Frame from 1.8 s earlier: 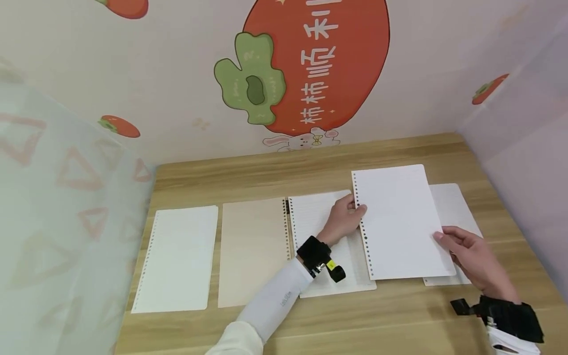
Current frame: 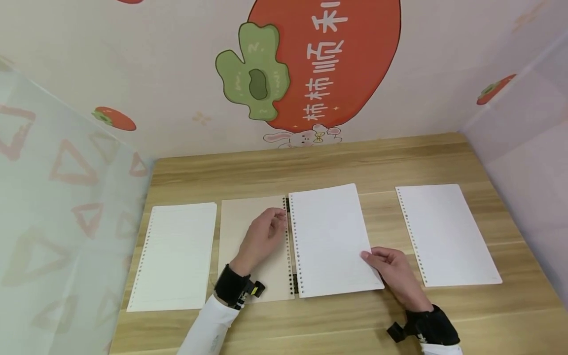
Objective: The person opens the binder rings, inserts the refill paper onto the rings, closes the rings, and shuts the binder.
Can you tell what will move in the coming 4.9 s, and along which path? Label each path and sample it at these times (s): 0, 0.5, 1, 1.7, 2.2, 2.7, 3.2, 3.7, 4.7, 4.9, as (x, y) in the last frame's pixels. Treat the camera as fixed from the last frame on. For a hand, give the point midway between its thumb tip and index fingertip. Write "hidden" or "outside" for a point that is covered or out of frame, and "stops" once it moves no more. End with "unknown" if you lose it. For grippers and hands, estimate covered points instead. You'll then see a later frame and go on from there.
left hand: (281, 221) (289, 223) (291, 222) (292, 219) (293, 220) (296, 239) (303, 287) (302, 290) (361, 243) (372, 236)
right hand: (358, 255) (356, 254) (357, 254) (357, 255) (361, 263) (365, 269) (366, 271) (368, 277) (438, 236) (443, 233)

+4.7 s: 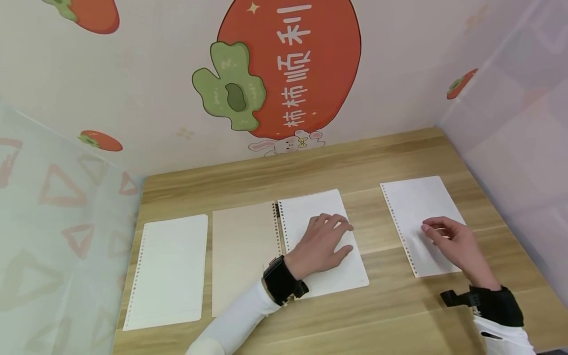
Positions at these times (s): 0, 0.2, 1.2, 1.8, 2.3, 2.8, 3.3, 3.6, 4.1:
white punched refill sheet: (430, 226) (430, 226) (430, 226) (428, 221) (418, 218) (396, 221) (365, 225) (352, 226) (330, 233)
left hand: (348, 240) (358, 233) (399, 236) (392, 228) (376, 216) (351, 202) (325, 205) (309, 209) (280, 215)
right hand: (421, 227) (426, 224) (459, 210) (458, 214) (442, 217) (423, 221) (393, 224) (377, 224) (355, 229)

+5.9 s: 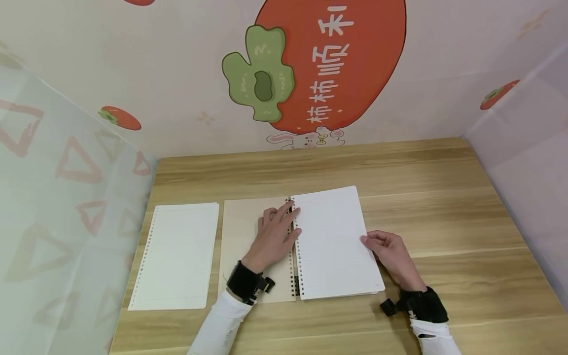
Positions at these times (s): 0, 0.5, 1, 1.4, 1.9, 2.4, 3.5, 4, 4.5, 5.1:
left hand: (295, 220) (296, 221) (296, 221) (297, 221) (297, 251) (302, 288) (305, 290) (306, 290) (262, 256) (206, 242)
right hand: (358, 239) (358, 241) (362, 251) (365, 270) (365, 274) (366, 274) (370, 273) (376, 265) (325, 234) (256, 242)

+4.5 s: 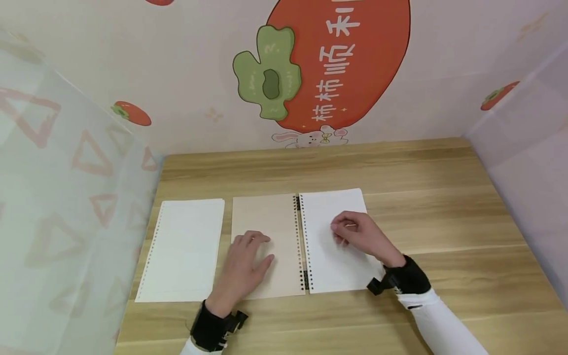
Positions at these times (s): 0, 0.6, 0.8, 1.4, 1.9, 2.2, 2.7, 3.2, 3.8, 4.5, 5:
white punched refill sheet: (182, 249) (182, 249) (182, 249) (182, 249) (184, 250) (185, 249) (181, 244) (192, 244) (230, 238) (286, 244) (310, 246)
left hand: (267, 251) (213, 236) (193, 235) (164, 238) (151, 236) (143, 233) (142, 231) (153, 230) (186, 229) (244, 231) (268, 232)
right hand: (329, 230) (262, 236) (238, 243) (206, 250) (202, 251) (204, 249) (205, 244) (219, 251) (261, 238) (314, 242) (334, 239)

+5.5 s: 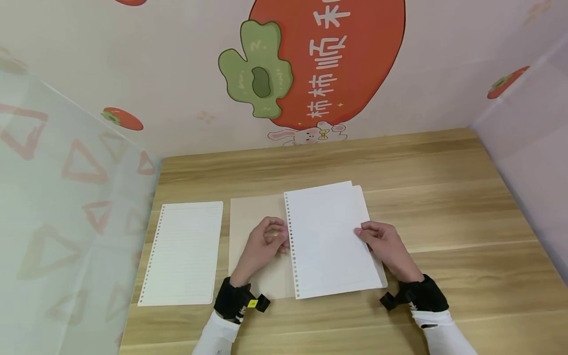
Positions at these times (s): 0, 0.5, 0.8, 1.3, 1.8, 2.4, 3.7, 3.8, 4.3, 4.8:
white punched refill sheet: (330, 240) (338, 236) (339, 237) (341, 236) (342, 237) stops
left hand: (281, 230) (288, 225) (294, 219) (299, 218) (300, 220) (301, 221) (315, 282) (314, 284) (311, 286) (309, 286)
right hand: (352, 232) (360, 229) (361, 229) (362, 228) (363, 229) (363, 239) (369, 269) (368, 269) (370, 271) (373, 276)

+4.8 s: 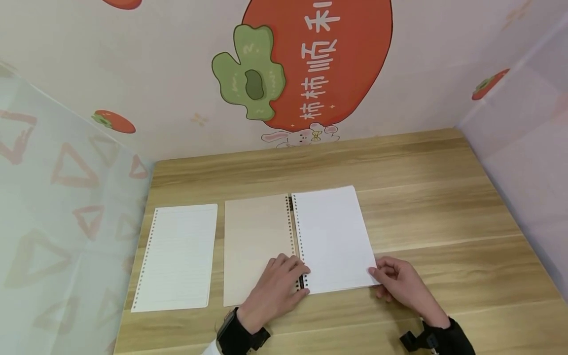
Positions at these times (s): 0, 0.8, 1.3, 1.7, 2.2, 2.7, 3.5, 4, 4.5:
left hand: (304, 285) (303, 282) (261, 253) (217, 243) (170, 241) (151, 245) (141, 243) (140, 240) (136, 238)
right hand: (367, 274) (373, 259) (317, 233) (275, 236) (220, 255) (189, 279) (188, 280) (191, 276) (192, 263)

